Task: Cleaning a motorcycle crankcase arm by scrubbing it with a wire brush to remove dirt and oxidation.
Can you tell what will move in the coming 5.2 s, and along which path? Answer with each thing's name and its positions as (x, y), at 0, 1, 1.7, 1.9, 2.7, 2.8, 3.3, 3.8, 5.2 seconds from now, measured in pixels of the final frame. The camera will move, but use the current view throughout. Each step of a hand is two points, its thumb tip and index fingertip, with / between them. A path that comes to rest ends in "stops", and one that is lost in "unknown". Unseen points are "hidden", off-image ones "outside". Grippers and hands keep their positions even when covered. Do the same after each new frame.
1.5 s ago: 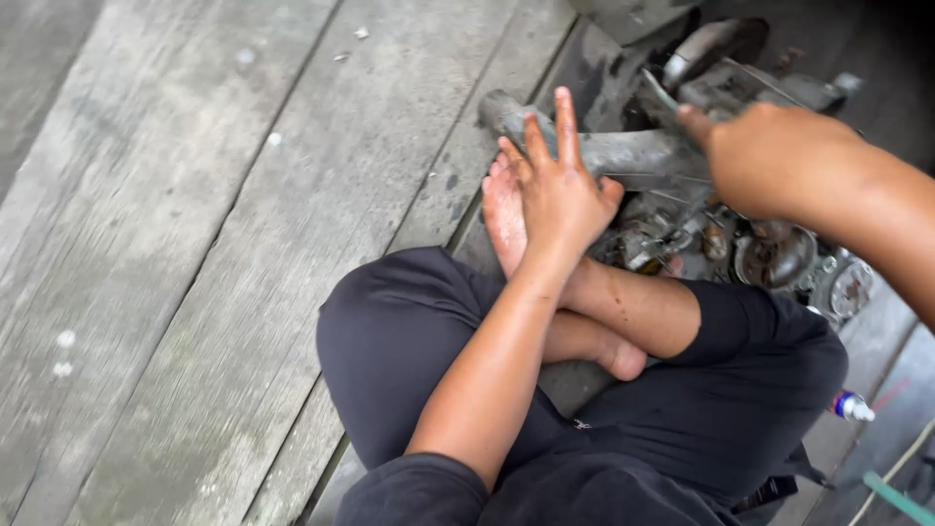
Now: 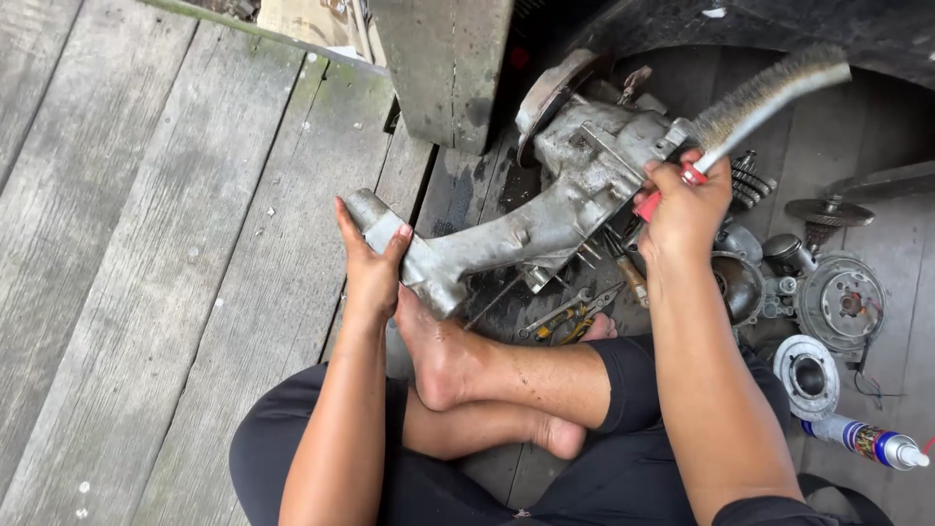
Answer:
grey metal crankcase with arm: (573, 197) (570, 238) (550, 244) (555, 239) (569, 230) (567, 227) (533, 221) (521, 219) (537, 241)
wire brush with red handle: (738, 124) (758, 220) (569, 282) (540, 246) (641, 240) (643, 235) (623, 232) (583, 245) (573, 262)
left hand: (408, 225)/(334, 197) (389, 243)/(364, 228) (392, 245)/(355, 232) (389, 242)/(349, 229) (383, 215)/(339, 189) (381, 215)/(336, 188) (390, 232)/(338, 212) (380, 234)/(331, 216) (384, 238)/(336, 216)
right hand: (651, 161)/(689, 155) (689, 268)/(695, 264) (588, 312)/(605, 318) (557, 272)/(576, 281) (624, 269)/(606, 275) (623, 263)/(605, 269) (609, 261)/(595, 264) (592, 280)/(609, 296) (573, 300)/(583, 303)

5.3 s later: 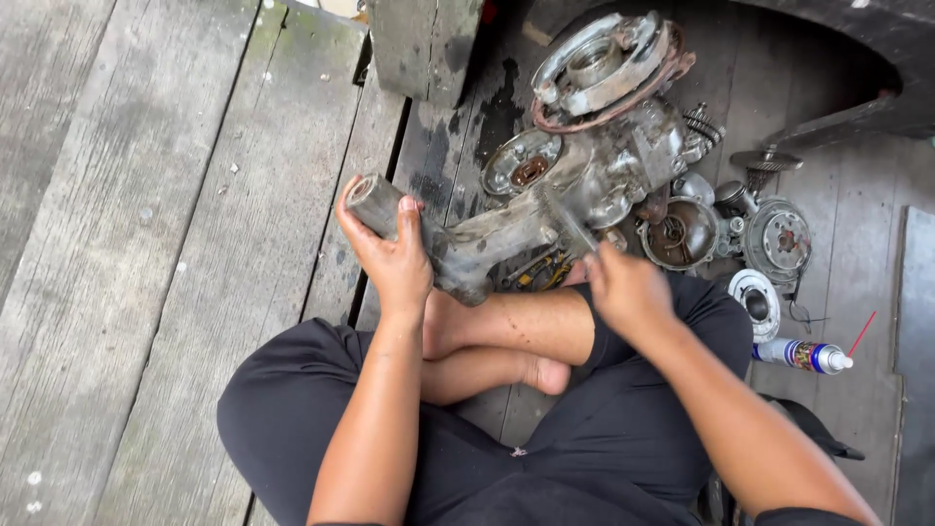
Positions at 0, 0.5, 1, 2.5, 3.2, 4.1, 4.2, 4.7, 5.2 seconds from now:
grey metal crankcase with arm: (573, 190) (577, 181) (558, 173) (572, 169) (568, 174) (568, 174) (567, 174) (561, 177) (558, 170)
wire brush with red handle: (576, 229) (581, 223) (537, 213) (462, 234) (469, 273) (545, 236) (528, 251) (534, 216) (551, 214)
left hand: (408, 197)/(360, 176) (405, 197)/(358, 185) (360, 201)/(339, 184) (353, 211)/(359, 185) (342, 225)/(363, 189) (336, 216)/(363, 189) (340, 212)/(364, 186) (337, 211)/(361, 188) (334, 217)/(358, 196)
right hand: (589, 264)/(603, 267) (591, 270)/(596, 284) (547, 255)/(559, 260) (495, 275)/(507, 263) (496, 308)/(506, 289) (560, 271)/(578, 271) (531, 278)/(547, 271) (547, 255)/(562, 254) (566, 254)/(582, 246)

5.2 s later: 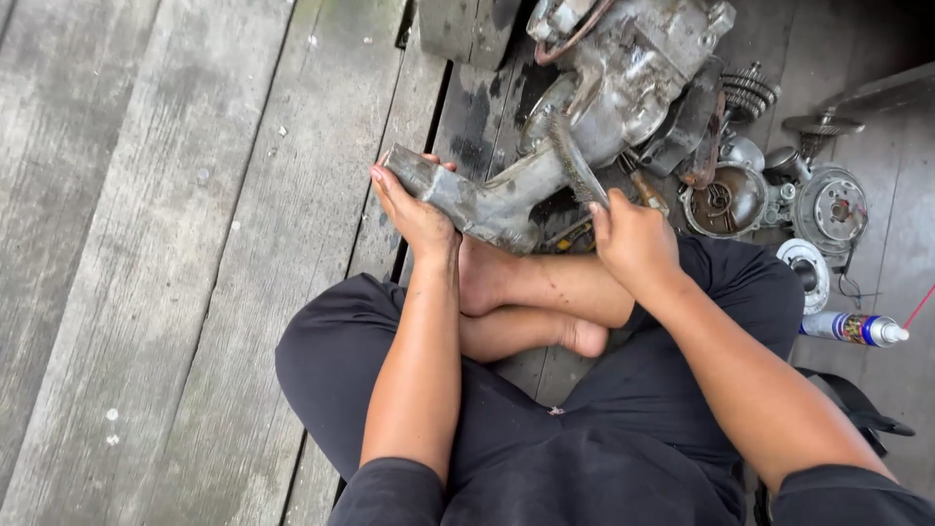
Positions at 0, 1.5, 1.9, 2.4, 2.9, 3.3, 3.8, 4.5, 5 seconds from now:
grey metal crankcase with arm: (592, 124) (612, 124) (611, 121) (607, 122) (619, 129) (614, 126) (603, 127) (620, 139) (619, 134)
wire brush with red handle: (581, 175) (517, 212) (437, 149) (538, 218) (632, 152) (690, 120) (651, 124) (697, 93) (683, 149)
left hand: (370, 170)/(393, 152) (378, 161)/(401, 141) (384, 169)/(408, 137) (395, 159)/(404, 146) (439, 149)/(416, 150) (440, 152)/(415, 154) (435, 158)/(414, 165) (447, 157)/(423, 160) (448, 154)/(424, 159)
right hand: (596, 215)/(612, 208) (547, 249)/(562, 246) (479, 190)/(495, 188) (557, 250)/(569, 249) (650, 191)/(658, 198) (699, 170)/(710, 183) (667, 166)/(683, 181) (699, 142)/(698, 162) (710, 186)/(726, 188)

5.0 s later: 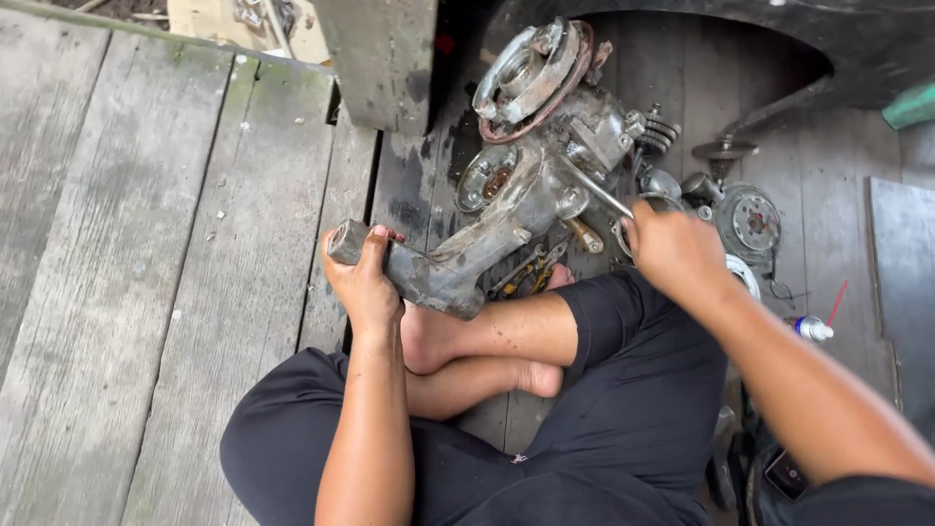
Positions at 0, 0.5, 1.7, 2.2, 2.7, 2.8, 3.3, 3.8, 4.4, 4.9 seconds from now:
grey metal crankcase with arm: (536, 190) (537, 190) (536, 188) (537, 199) (469, 189) (454, 179) (523, 181) (508, 211) (492, 184) (526, 213)
wire brush with red handle: (602, 193) (615, 178) (581, 193) (594, 200) (622, 220) (611, 214) (610, 209) (648, 223) (650, 215) (650, 228)
left hand: (379, 225)/(356, 232) (382, 222)/(357, 228) (376, 221)/(354, 227) (366, 230)/(343, 233) (210, 207)/(217, 182) (213, 207)/(216, 183) (472, 248)/(453, 193) (472, 252)/(468, 197) (466, 239)/(449, 186) (471, 250)/(472, 195)
right hand: (631, 225)/(647, 224) (650, 202)/(661, 201) (629, 210)/(639, 209) (602, 226)/(607, 229) (598, 222)/(584, 232) (591, 218)/(580, 235) (592, 212)/(578, 216) (638, 223)/(628, 236) (641, 224)/(628, 234) (624, 236)/(631, 246)

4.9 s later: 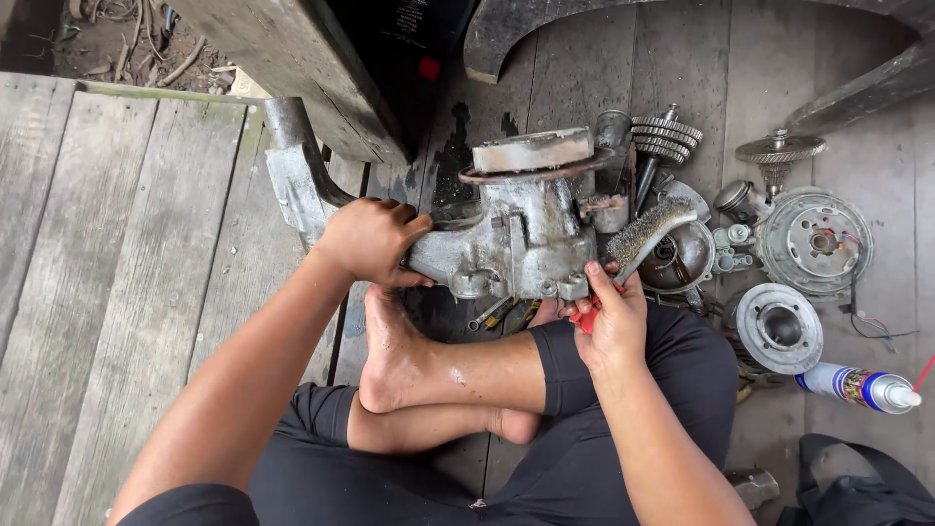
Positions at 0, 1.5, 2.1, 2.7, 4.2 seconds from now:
grey metal crankcase with arm: (475, 241) (495, 234) (489, 244) (492, 249) (498, 245)
wire brush with red handle: (637, 248) (709, 228) (638, 251) (640, 254) (699, 193)
left hand: (424, 282)/(420, 226) (504, 297)/(491, 213) (505, 310)/(493, 222) (513, 303)/(495, 221) (524, 315)/(499, 227)
right hand: (599, 260)/(614, 270) (688, 277)/(674, 277) (649, 260)/(677, 260) (655, 261)/(672, 255) (731, 214)/(647, 231)

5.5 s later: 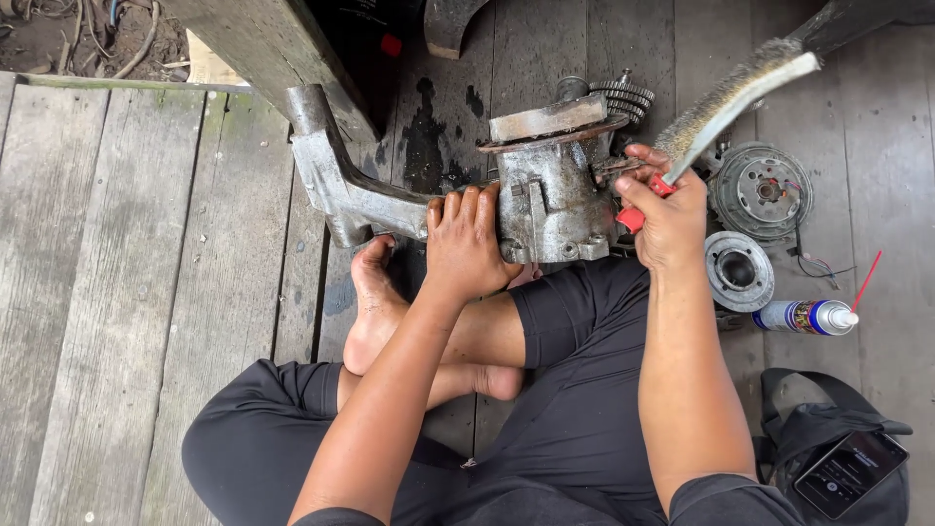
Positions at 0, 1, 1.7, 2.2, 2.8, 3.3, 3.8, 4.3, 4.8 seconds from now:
grey metal crankcase with arm: (494, 207) (493, 208) (494, 208) (494, 209) (491, 211) (492, 212) (491, 198) (490, 199) (471, 171)
wire brush with red handle: (709, 129) (706, 133) (712, 156) (708, 143) (662, 162) (585, 201) (599, 178) (645, 223) (696, 221)
left hand: (522, 265)/(497, 187) (520, 268)/(495, 188) (521, 269)/(496, 189) (521, 270)/(496, 190) (519, 272)/(494, 194) (513, 270)/(493, 193) (507, 259)/(486, 189) (509, 260)/(488, 190) (488, 236)/(459, 171)
right hand: (619, 181)/(636, 150) (626, 169)/(640, 159) (664, 181)/(666, 154) (647, 180)/(651, 152) (662, 217)/(652, 219) (630, 214)/(641, 216) (638, 211)/(651, 213) (650, 249)/(669, 259) (682, 249)/(667, 261)

